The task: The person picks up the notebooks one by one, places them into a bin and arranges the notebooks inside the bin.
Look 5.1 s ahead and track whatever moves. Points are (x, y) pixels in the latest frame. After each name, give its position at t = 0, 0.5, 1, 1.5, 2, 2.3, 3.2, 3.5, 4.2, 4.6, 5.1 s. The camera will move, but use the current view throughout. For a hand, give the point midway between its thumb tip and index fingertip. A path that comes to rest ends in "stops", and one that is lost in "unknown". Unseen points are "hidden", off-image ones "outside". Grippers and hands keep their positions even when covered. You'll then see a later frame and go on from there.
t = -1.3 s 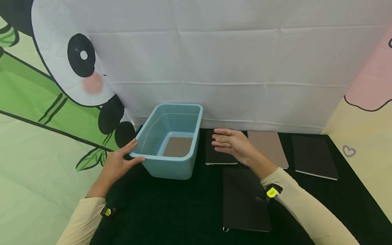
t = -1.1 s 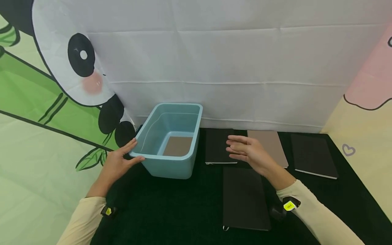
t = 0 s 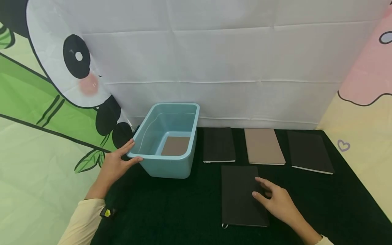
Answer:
black notebook with ribbon: (243, 195) (243, 195) (243, 195) (243, 195) (241, 195) (240, 195) (240, 195) (240, 194) (241, 181) (239, 162) (231, 142)
right hand: (248, 185) (250, 193) (247, 199) (247, 201) (246, 200) (246, 199) (247, 192) (247, 190) (253, 178) (253, 162) (244, 140)

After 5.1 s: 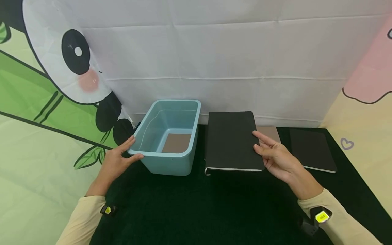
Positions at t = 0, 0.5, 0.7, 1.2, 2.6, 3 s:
black notebook with ribbon: (233, 140) (214, 117) (208, 112) (193, 107) (175, 121) hidden
right hand: (246, 138) (228, 114) (222, 108) (204, 103) (178, 113) unknown

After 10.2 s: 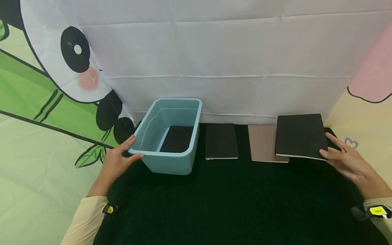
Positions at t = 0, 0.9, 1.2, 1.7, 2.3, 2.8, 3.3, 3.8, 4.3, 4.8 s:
black softcover notebook: hidden (259, 116) (239, 111) (211, 104) (189, 110) (181, 116) (178, 123) (180, 131) (176, 140) (176, 140)

